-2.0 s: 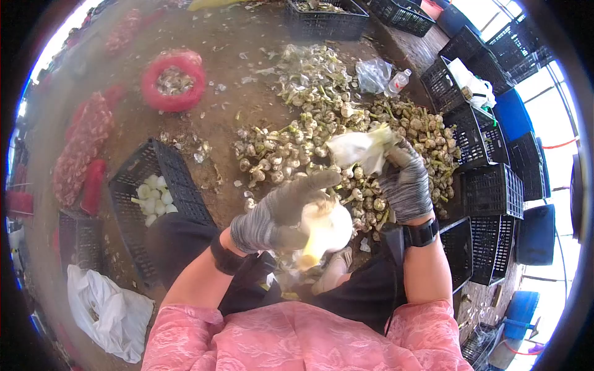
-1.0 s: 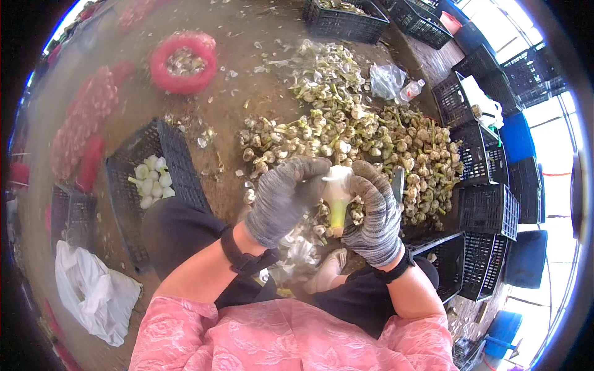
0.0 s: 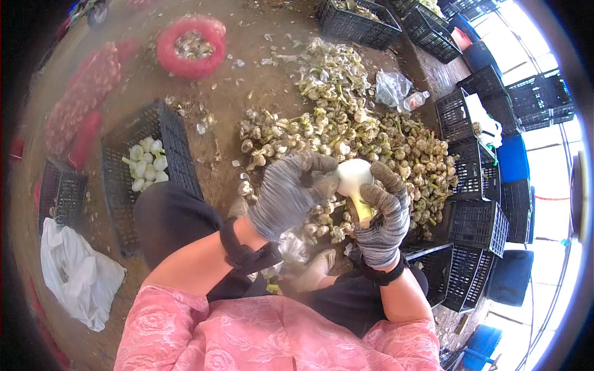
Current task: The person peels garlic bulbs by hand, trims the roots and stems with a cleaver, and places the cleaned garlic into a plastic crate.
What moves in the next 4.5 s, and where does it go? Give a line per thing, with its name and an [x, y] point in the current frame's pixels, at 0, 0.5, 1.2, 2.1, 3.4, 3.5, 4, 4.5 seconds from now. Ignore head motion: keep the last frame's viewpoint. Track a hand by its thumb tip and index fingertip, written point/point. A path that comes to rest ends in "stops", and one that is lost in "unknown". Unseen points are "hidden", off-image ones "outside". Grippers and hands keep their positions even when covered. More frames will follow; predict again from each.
white garlic bulb with yellowish stem: [355, 181] [371, 166] [359, 171] hidden hidden hidden hidden hidden
garlic bulb with long green stem: hidden hidden hidden hidden [346, 188] [347, 185] [351, 176] [344, 183]
left hand: [335, 182]/[334, 164] [325, 204]/[327, 196] [304, 203]/[311, 186] [254, 127]/[255, 113] [347, 212]/[347, 177] [335, 178]/[357, 177] [341, 185]/[332, 153] [347, 202]/[345, 163]
right hand: [353, 202]/[365, 190] [390, 178]/[376, 166] [382, 175]/[364, 170] [334, 208]/[334, 205] [362, 195]/[362, 182] [362, 193]/[363, 179] [375, 188]/[367, 174] [375, 197]/[367, 183]

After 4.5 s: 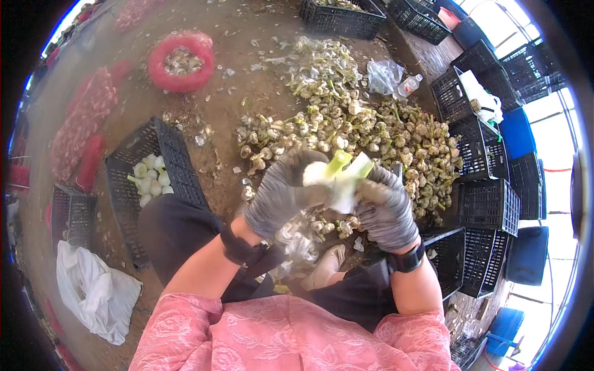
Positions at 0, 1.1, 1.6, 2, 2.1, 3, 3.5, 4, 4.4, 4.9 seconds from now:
garlic bulb with long green stem: [325, 175] [327, 192] [319, 182] [316, 172] [313, 177] [319, 178] [318, 180] [310, 176] [209, 127] hidden
left hand: [329, 194]/[326, 156] [332, 221]/[332, 165] [334, 203]/[336, 169] [312, 185]/[321, 151] [314, 174]/[323, 160] [316, 181]/[328, 156] [320, 192]/[326, 164] [307, 183]/[317, 158] [190, 129]/[203, 109] [139, 125]/[157, 106]
right hand: [358, 186]/[350, 173] [352, 194]/[354, 183] [361, 183]/[361, 175] [346, 187]/[345, 179] [342, 190]/[341, 183] [356, 175]/[353, 170] [352, 176]/[353, 171] [330, 190]/[335, 176] [344, 182]/[346, 178] [276, 236]/[274, 211]

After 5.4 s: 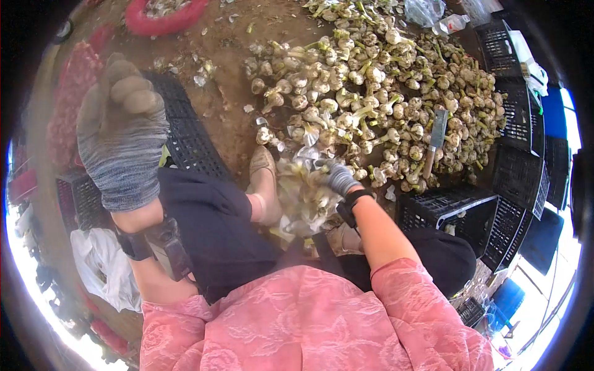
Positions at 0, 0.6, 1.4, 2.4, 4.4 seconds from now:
garlic bulb with pale green stem: hidden [366, 133] [407, 150] [375, 149] [355, 154]
left hand: [88, 98]/[112, 60] [345, 152]/[333, 87] [435, 220]/[417, 128] [371, 171]/[402, 137] [356, 192]/[341, 83]
right hand: [314, 177]/[317, 164] [400, 144]/[370, 92] [418, 157]/[410, 137] [442, 172]/[436, 141] [492, 212]/[479, 159]

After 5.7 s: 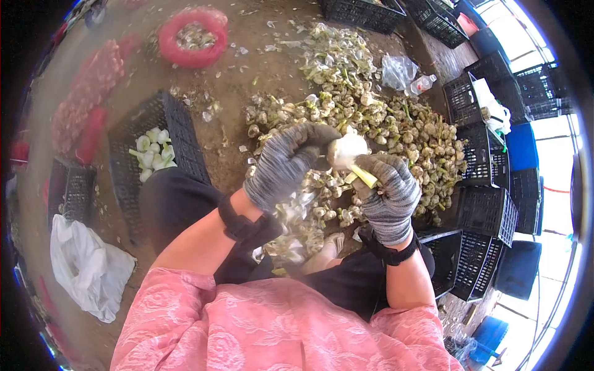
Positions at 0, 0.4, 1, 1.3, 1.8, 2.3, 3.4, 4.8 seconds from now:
garlic bulb with pale green stem: [349, 153] [348, 152] [369, 147] [354, 150] [336, 152] [209, 126] hidden hidden
left hand: [329, 153]/[332, 135] [329, 155]/[324, 151] [331, 184]/[329, 151] [345, 169]/[347, 140] [333, 160]/[330, 150] [334, 260]/[333, 255] [119, 143]/[118, 140] [193, 177]/[195, 174]
right hand: [358, 178]/[362, 162] [357, 177]/[363, 161] [394, 152]/[380, 152] [378, 154]/[363, 155] [363, 155]/[350, 161] [237, 129]/[237, 114] [394, 161]/[396, 153] [415, 161]/[414, 156]

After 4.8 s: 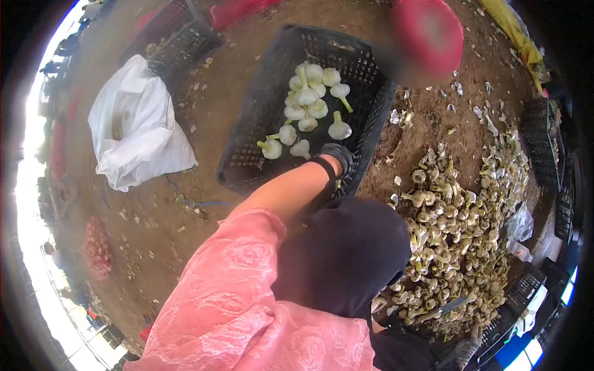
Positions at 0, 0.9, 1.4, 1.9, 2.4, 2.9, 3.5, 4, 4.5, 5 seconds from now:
garlic bulb with dirty brown skin: hidden hidden hidden hidden hidden hidden [486, 350] outside [480, 346] [484, 324]
cleaver with wooden handle: [452, 309] [452, 309] [452, 309] [452, 309] [455, 297] [466, 308] stops
pair of peeled garlic bulbs: hidden [437, 366] outside hidden hidden hidden outside hidden hidden hidden
left hand: [340, 164]/[341, 160] [447, 351]/[452, 338] outside/[473, 369] [518, 313]/[510, 321] [531, 291]/[529, 283] [523, 305]/[521, 292] [467, 366]/[498, 343] outside [465, 353]/[493, 346] [468, 326]/[493, 323]
right hand: [477, 329]/[478, 322] outside/[457, 358] outside [432, 337]/[438, 334] [438, 306]/[438, 305] [451, 298]/[453, 295] [479, 359]/[492, 343] outside [478, 354]/[484, 344] [486, 334]/[490, 323]

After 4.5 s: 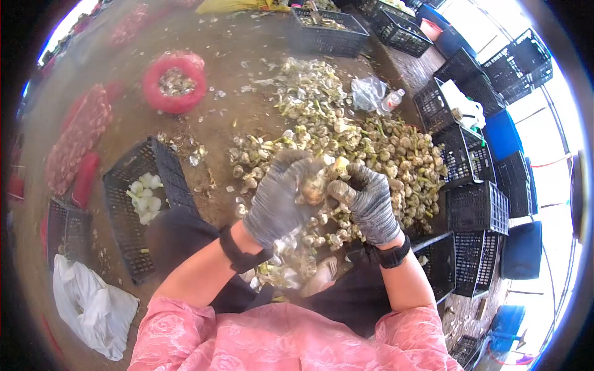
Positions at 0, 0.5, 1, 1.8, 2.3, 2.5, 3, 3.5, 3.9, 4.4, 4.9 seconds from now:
garlic bulb with dirty brown skin: [316, 182] [303, 171] [306, 177] [313, 183] [311, 180] [310, 182] [289, 160] [310, 191] [318, 201] [300, 174] [302, 169]
left hand: [323, 203]/[319, 163] [304, 190]/[303, 159] [317, 196]/[308, 159] [319, 202]/[316, 165] [320, 206]/[310, 163] [314, 199]/[310, 164] [303, 184]/[290, 148] [319, 210]/[316, 170] [321, 229]/[324, 180] [311, 199]/[304, 155] [298, 178]/[306, 154]
right hand: [331, 186]/[331, 175] [319, 171]/[316, 162] [326, 180]/[324, 169] [332, 180]/[333, 172] [333, 178]/[341, 165] [330, 183]/[333, 175] [311, 231]/[301, 220] [324, 209]/[326, 187] [355, 182]/[355, 175] [333, 211]/[329, 197] [322, 203]/[323, 192]

